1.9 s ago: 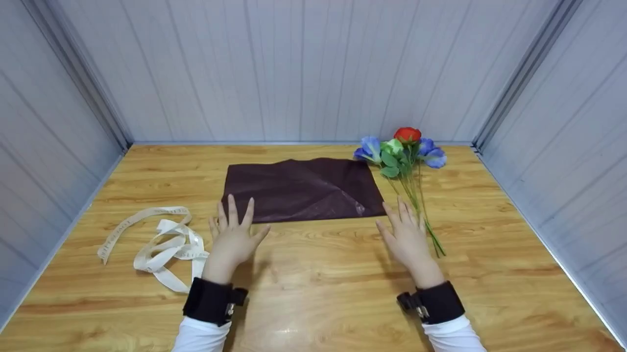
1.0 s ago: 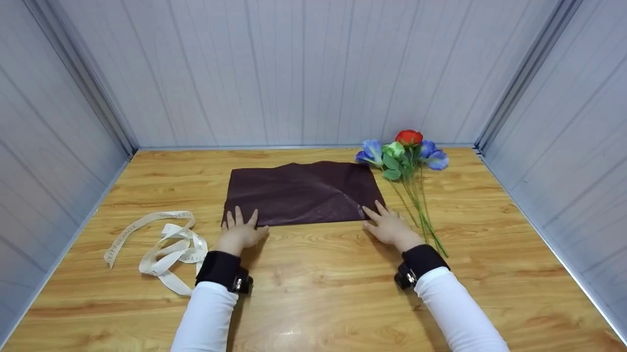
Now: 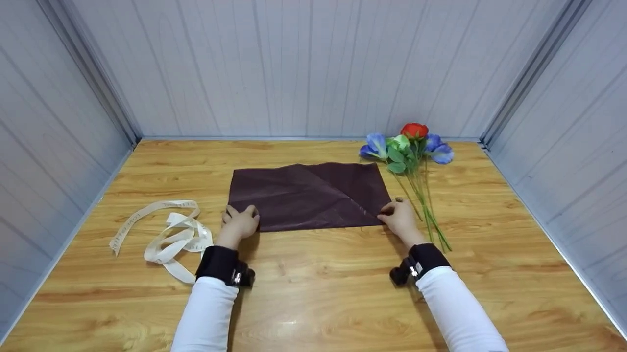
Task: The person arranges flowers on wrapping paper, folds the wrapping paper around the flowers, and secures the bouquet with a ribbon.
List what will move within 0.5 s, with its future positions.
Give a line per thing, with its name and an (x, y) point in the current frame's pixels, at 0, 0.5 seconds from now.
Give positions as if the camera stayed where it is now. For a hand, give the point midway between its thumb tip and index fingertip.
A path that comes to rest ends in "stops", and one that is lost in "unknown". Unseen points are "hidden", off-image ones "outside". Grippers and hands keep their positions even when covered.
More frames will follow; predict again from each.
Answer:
left hand: (252, 214) (233, 203)
right hand: (376, 212) (386, 202)

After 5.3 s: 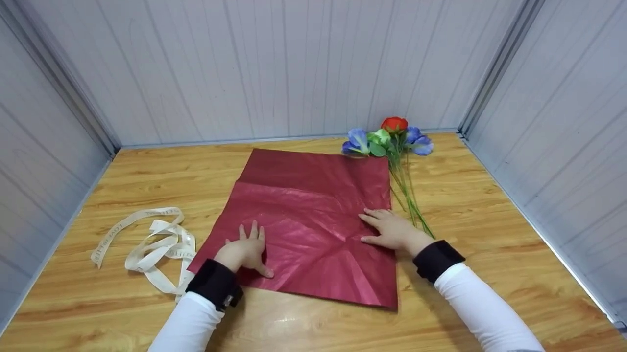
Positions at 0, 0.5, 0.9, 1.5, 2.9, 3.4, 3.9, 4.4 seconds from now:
left hand: (265, 249) (278, 247) (290, 258) (273, 248) (292, 257) stops
right hand: (357, 226) (358, 228) (357, 228) (355, 228) (349, 240) (347, 240) stops

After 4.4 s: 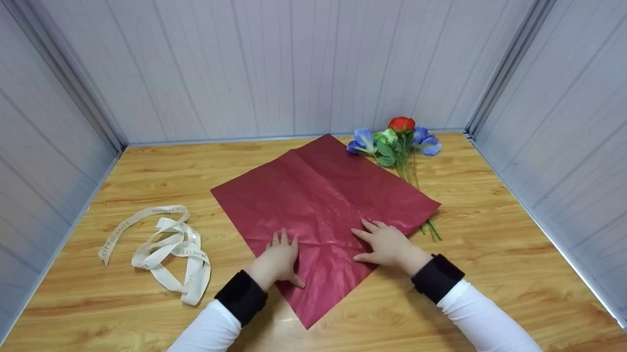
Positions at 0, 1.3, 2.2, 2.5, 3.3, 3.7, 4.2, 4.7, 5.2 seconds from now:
red rose with stem: (405, 153) (405, 153) (405, 153) (405, 153) (402, 153) (403, 152) (416, 149) (415, 124) (387, 84)
left hand: (298, 258) (304, 270) stops
right hand: (350, 243) (349, 250) (418, 198) (419, 196) (415, 202) (416, 197) (426, 184) (423, 172) (390, 166)

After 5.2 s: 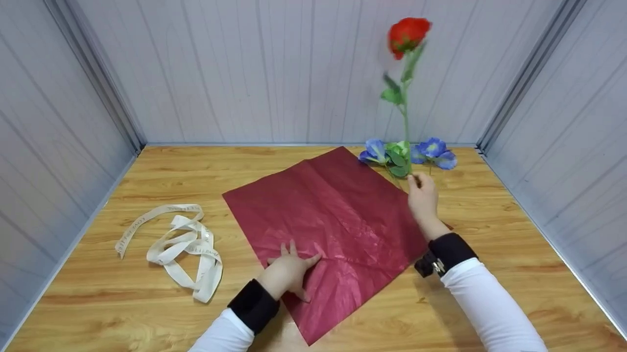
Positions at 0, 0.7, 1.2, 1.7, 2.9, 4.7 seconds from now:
red rose with stem: (405, 96) (346, 161) (337, 172) (339, 176) stops
right hand: (404, 176) (347, 205) (343, 218) (343, 225) (381, 207) (438, 217)

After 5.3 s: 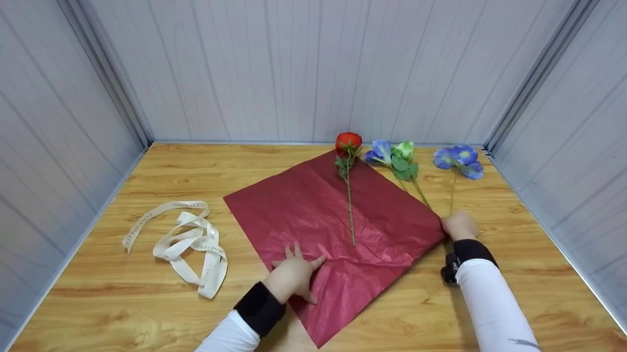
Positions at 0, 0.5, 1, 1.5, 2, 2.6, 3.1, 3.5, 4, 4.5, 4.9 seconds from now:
blue flower with stem: (458, 166) (456, 134) (427, 123) (392, 119) (353, 124) (329, 146) (330, 145) (328, 148) (330, 154) stops
right hand: (447, 219) (463, 202) (445, 197) (415, 186) (383, 196) (371, 211) (370, 211) (368, 216) (365, 227) (358, 228) (364, 224)

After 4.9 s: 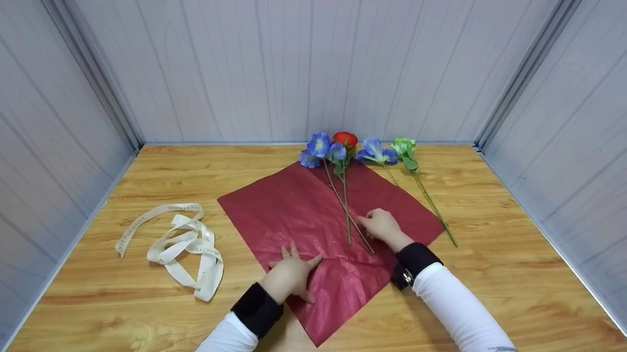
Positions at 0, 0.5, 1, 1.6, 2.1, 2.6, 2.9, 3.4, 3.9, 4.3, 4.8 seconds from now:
pale green flower with stem: (409, 159) (409, 159) (409, 159) (409, 159) (410, 160) (410, 159) (411, 157) (416, 151) (410, 128) (388, 124) (354, 143)
right hand: (359, 222) (379, 217) (414, 210) (440, 217) (443, 227) (438, 224) (435, 219) (430, 213) (415, 198) (395, 197) (370, 211)

